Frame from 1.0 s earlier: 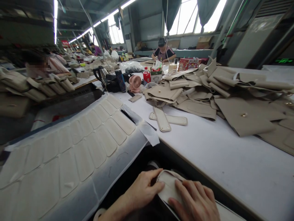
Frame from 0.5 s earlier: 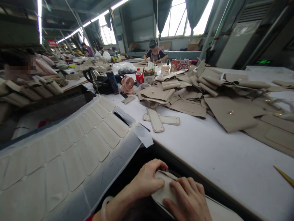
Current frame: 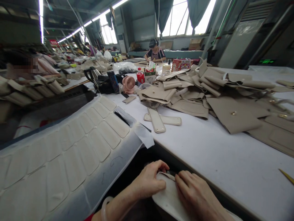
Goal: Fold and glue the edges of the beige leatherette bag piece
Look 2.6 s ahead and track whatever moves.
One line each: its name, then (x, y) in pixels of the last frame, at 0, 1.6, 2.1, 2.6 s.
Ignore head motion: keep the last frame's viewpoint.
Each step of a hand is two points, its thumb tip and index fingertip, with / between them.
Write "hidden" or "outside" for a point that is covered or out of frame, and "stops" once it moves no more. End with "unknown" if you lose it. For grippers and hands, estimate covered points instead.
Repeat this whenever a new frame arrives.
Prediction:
beige leatherette bag: (188, 206) (184, 203) (179, 197) (184, 197)
left hand: (162, 185)/(169, 173) (152, 180)/(163, 175) unknown
right hand: (180, 182)/(175, 184) (158, 199)/(155, 192) (159, 202)/(154, 189) unknown

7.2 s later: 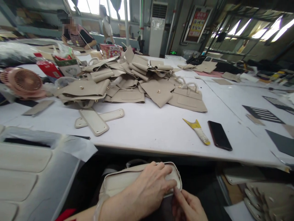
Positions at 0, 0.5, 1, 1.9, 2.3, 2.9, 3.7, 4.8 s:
left hand: (169, 192)/(173, 190) (169, 197)/(173, 190) (169, 195)/(174, 188) (171, 198)/(179, 191) (171, 195)/(176, 190) (172, 192)/(171, 187) (173, 189)/(177, 181) (169, 164)/(177, 167)
right hand: (175, 190)/(172, 206) (177, 192)/(179, 210) unknown

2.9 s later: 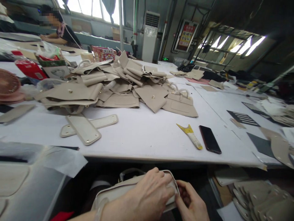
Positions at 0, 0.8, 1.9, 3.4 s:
beige leatherette bag: (136, 195) (135, 193) (141, 194) (132, 205)
left hand: (169, 203)/(169, 198) (170, 200)/(175, 190) (165, 173)/(173, 175) (117, 196)/(124, 183)
right hand: (175, 192)/(173, 184) (176, 185)/(172, 190) (171, 177)/(167, 183) (139, 180)/(137, 186)

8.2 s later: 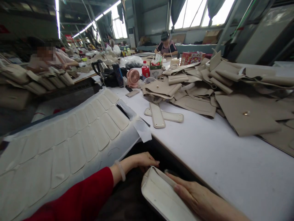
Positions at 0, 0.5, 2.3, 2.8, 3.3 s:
beige leatherette bag: (171, 200) (181, 209) (184, 212) (185, 216) (183, 217)
right hand: (175, 187)/(166, 174) (204, 207)/(191, 199) unknown

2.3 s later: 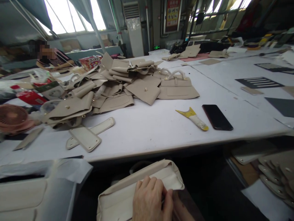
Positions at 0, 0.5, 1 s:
beige leatherette bag: (139, 193) (140, 196) (138, 200)

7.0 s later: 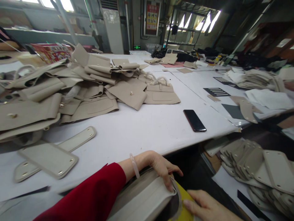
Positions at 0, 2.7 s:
beige leatherette bag: (145, 200) (145, 216)
left hand: (169, 198)/(183, 179) (164, 177)/(160, 190)

